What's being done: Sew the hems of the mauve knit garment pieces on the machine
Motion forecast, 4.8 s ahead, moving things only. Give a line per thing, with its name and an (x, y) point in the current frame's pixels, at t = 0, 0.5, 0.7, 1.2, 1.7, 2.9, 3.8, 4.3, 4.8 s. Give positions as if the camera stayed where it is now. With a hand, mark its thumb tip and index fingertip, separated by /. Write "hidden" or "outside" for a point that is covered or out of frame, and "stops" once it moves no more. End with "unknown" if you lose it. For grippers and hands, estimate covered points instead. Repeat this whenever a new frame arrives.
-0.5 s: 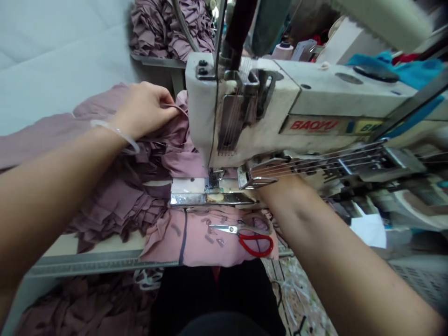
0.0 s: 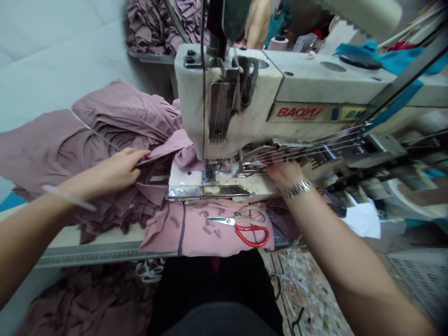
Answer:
mauve knit garment piece: (175, 147) (191, 159) (208, 178) (201, 188) (203, 187) (199, 173) (190, 164) (189, 164) (183, 161)
left hand: (137, 159)/(147, 151) (131, 145)/(123, 158) (195, 195)/(199, 180) (197, 203)/(211, 189) (200, 203)/(211, 186) (201, 199)/(209, 191) (210, 198)/(209, 180) (211, 198)/(210, 181) (183, 199)/(187, 178)
right hand: (262, 153)/(256, 154) (298, 191)/(290, 194) (226, 204)/(216, 193) (226, 201)/(219, 196) (221, 204)/(211, 196) (216, 195)/(210, 188) (216, 181)/(212, 177) (219, 195)/(210, 183) (334, 229)/(366, 221)

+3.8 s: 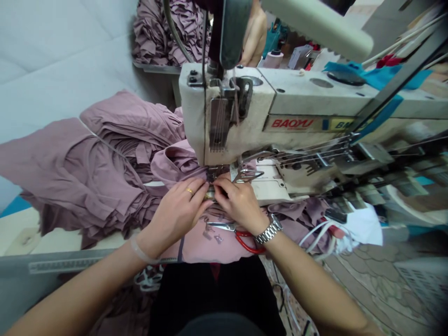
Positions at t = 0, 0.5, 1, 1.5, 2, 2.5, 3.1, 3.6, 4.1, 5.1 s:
mauve knit garment piece: (190, 170) (189, 169) (183, 167) stops
white fabric piece: (364, 227) (364, 227) (361, 223) (366, 221) (354, 220) (339, 219) stops
left hand: (210, 203)/(209, 186) (211, 204)/(210, 186) (183, 205)/(187, 183) (181, 205)/(186, 185) (146, 157)/(150, 145) (79, 131)/(79, 132) (112, 130)/(99, 103) (114, 130)/(100, 103) (112, 130)/(99, 103) (115, 134)/(98, 103)
right hand: (216, 186)/(212, 182) (219, 200)/(210, 188) (335, 234)/(367, 225) (327, 219)/(347, 217) unknown

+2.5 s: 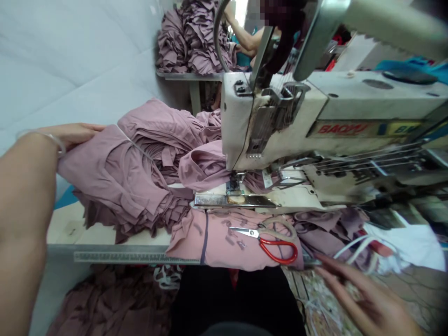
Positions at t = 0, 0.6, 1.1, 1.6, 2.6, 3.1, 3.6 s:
thin white tie strip: (145, 153) (147, 158) (149, 157) (150, 156) (146, 154) (137, 163) (158, 182)
left hand: (119, 136)/(116, 137) (145, 135)/(134, 110) (147, 135)/(135, 111) (145, 134)/(134, 111) (147, 139)/(133, 111) (146, 135)/(133, 111) (145, 132)/(132, 112)
right hand: (324, 284)/(318, 263) (147, 178)/(149, 175) unknown

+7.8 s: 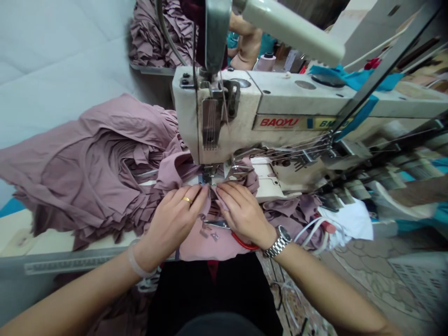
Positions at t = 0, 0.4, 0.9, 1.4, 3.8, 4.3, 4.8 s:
mauve knit garment piece: (203, 189) (201, 190) (202, 189) (201, 184) (182, 146) hidden hidden
mauve knit garment piece: hidden hidden hidden hidden (146, 127) (161, 127) (178, 159)
left hand: (194, 205)/(207, 190) (194, 205)/(205, 190) (195, 203)/(206, 188) (195, 201)/(205, 189) (145, 143)/(146, 141) (188, 124)/(185, 120) (124, 158)/(116, 160)
right hand: (221, 204)/(216, 190) (215, 205)/(209, 188) (217, 204)/(210, 189) (211, 201)/(207, 187) unknown

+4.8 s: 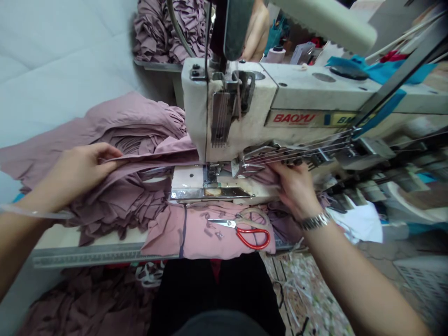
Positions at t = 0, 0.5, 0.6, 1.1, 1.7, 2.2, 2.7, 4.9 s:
mauve knit garment piece: (183, 156) (205, 182) (204, 188) (204, 189) (204, 185) (204, 181) (200, 177) (184, 167)
left hand: (129, 154)/(121, 157) (199, 199)/(207, 184) (191, 196)/(205, 187) (198, 205)/(210, 189) (200, 203)/(211, 187) (201, 198)/(211, 182) (202, 201)/(209, 192) unknown
right hand: (272, 159)/(271, 159) (228, 202)/(216, 189) (237, 195)/(223, 183) (230, 205)/(221, 189) (219, 203)/(214, 185) (215, 198)/(212, 181) (219, 197)/(211, 191) unknown

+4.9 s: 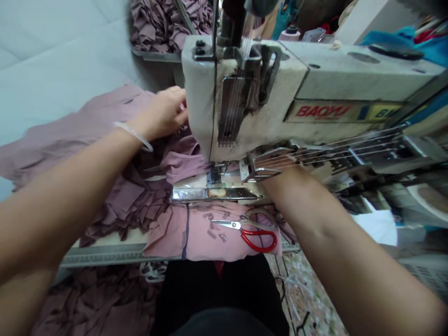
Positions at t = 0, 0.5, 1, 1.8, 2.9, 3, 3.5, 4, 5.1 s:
mauve knit garment piece: hidden (187, 150) (198, 173) (206, 187) (207, 186) (207, 185) (208, 183) (208, 178) (200, 166)

